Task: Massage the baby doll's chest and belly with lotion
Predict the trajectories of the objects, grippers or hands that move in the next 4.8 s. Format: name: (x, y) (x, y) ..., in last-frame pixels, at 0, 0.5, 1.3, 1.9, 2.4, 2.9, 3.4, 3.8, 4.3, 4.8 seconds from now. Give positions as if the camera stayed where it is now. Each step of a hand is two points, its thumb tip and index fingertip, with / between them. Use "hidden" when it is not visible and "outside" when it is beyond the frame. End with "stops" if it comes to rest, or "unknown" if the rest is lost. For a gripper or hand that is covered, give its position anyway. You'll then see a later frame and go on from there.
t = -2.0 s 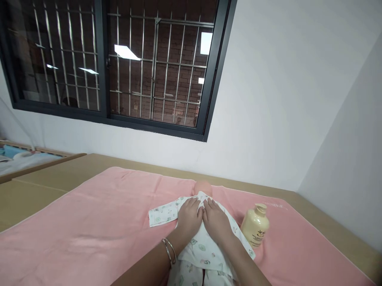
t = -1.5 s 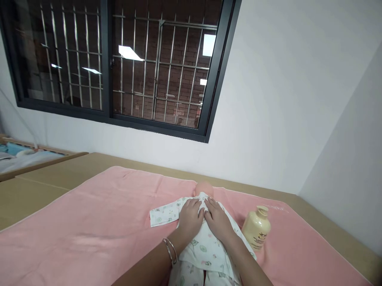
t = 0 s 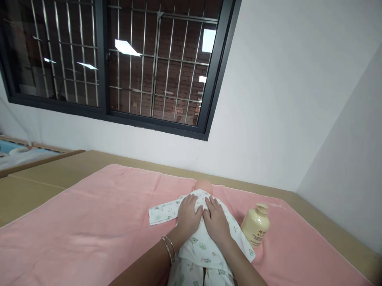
left hand: (199, 205)/(198, 196) (200, 205)/(199, 195) (198, 206)/(203, 200) (198, 207)/(203, 203) (199, 207)/(203, 205) (199, 206)/(200, 197) (199, 206)/(202, 198) (199, 206)/(198, 196) (197, 206)/(197, 198) (195, 203)/(195, 195)

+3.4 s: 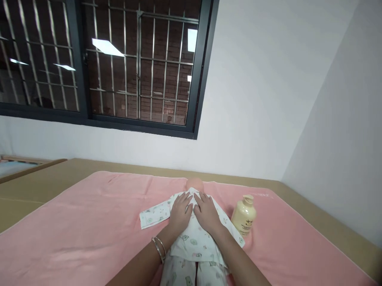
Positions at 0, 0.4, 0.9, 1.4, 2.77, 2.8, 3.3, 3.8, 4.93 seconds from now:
left hand: (190, 204)/(193, 196) (190, 203)/(189, 194) (188, 204)/(188, 196) (186, 202)/(186, 194) (220, 207)/(223, 205) (221, 203)/(226, 203) (228, 191)/(237, 194) (224, 209)/(235, 221) (183, 212)/(208, 202)
right hand: (197, 205)/(194, 194) (197, 204)/(199, 194) (196, 205)/(196, 195) (197, 204)/(196, 193) (233, 198)/(230, 187) (238, 198)/(234, 188) (250, 206)/(241, 200) (248, 202)/(240, 200) outside/(180, 224)

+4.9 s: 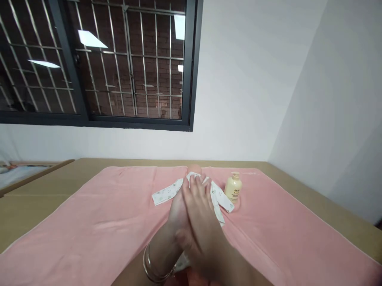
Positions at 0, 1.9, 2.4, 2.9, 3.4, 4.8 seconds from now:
left hand: (189, 180)/(204, 174) (183, 168)/(194, 165) (187, 170)/(190, 169) (190, 179)/(187, 173) (189, 182)/(190, 178) (192, 187)/(189, 179)
right hand: (178, 223)/(188, 181) (210, 179)/(202, 170) (197, 181)/(198, 176) (197, 185)/(195, 177) (194, 188)/(190, 180) (198, 188)/(198, 181)

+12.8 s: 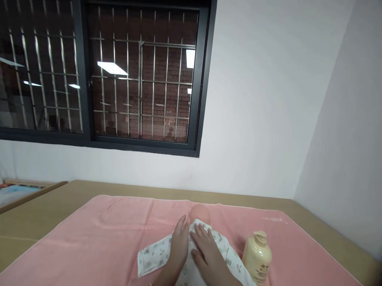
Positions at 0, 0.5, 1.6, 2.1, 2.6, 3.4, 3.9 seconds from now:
baby doll in white patterned pajamas: (197, 264) (194, 266) (199, 274) (198, 270) (200, 270) (201, 276) (203, 278)
left hand: (189, 221)/(187, 214) (189, 229)/(193, 226) (187, 231)/(191, 227) (185, 230)/(189, 228) (193, 236)/(191, 225) (194, 238)/(197, 232) (195, 239)/(198, 232)
right hand: (194, 245)/(190, 228) (197, 251)/(190, 233) (199, 237)/(198, 225) (199, 242)/(201, 226) (203, 237)/(208, 228) (203, 240)/(202, 229) (203, 240)/(201, 230)

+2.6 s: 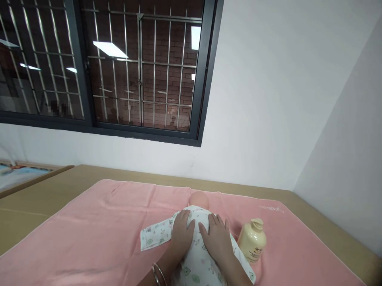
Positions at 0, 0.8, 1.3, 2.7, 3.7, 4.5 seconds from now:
left hand: (192, 220)/(191, 210) (193, 222)/(196, 216) (195, 222)/(198, 216) (193, 224)/(189, 213) (192, 224)/(193, 218) (194, 225)/(195, 215)
right hand: (202, 221)/(207, 214) (201, 224)/(201, 214) (201, 223)/(200, 215) (202, 226)/(203, 213) (204, 229)/(204, 218) (203, 223)/(203, 213)

